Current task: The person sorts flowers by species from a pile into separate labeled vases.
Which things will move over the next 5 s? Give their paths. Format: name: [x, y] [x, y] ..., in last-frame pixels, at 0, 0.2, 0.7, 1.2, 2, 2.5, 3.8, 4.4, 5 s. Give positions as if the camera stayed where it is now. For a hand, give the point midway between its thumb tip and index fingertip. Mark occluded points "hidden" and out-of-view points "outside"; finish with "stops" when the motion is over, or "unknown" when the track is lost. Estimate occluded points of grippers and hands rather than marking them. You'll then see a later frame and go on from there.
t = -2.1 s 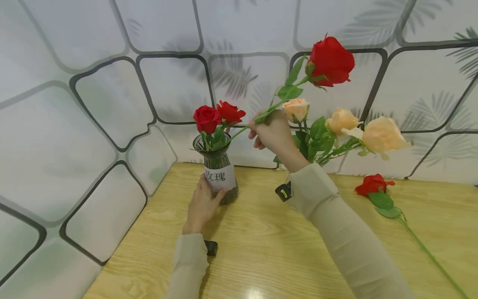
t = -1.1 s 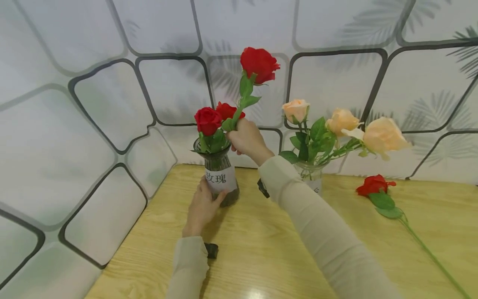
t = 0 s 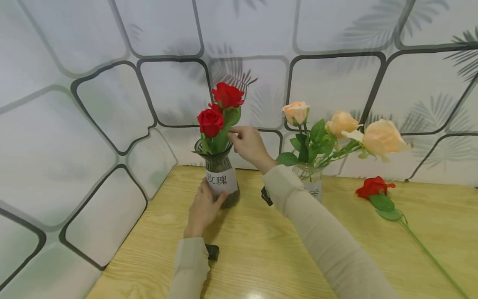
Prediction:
red rose with long stem: [228, 96] [238, 102] [242, 103] stops
right hand: [228, 132] [227, 138] [249, 152] [271, 167] [292, 183] [302, 186] [356, 198] [384, 202] [404, 215]

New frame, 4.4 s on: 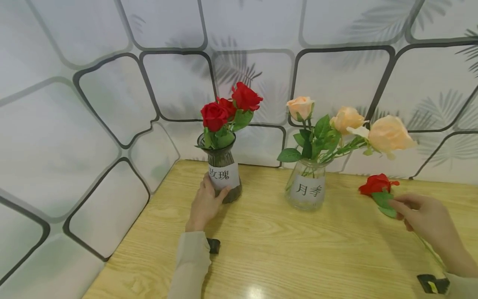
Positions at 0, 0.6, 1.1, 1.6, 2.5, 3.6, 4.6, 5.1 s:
red rose with long stem: [379, 186] [379, 186] [379, 186] [383, 180] [391, 168] [445, 172] [450, 183] [449, 187]
right hand: [388, 200] [408, 213] [422, 223] unknown

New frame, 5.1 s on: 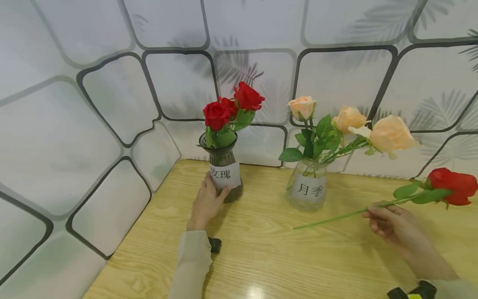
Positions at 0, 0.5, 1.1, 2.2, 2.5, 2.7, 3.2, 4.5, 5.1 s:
red rose with long stem: [451, 187] [451, 199] [446, 200] [420, 196] [417, 192] [414, 188] [408, 175] [386, 74] [321, 60]
right hand: [369, 207] [357, 201] [349, 193] [326, 176] [320, 171] [316, 167] [306, 157] [279, 121] [255, 120]

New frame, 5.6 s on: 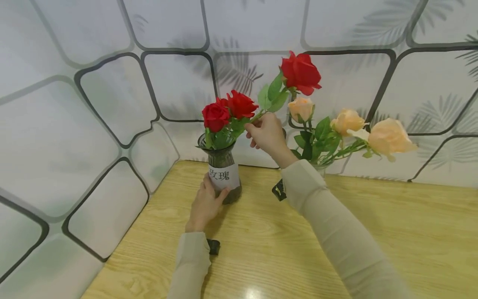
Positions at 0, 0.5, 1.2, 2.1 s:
red rose with long stem: [300, 74] [271, 87] [281, 85] [245, 106]
right hand: [245, 128] [234, 141] [241, 123] [231, 131]

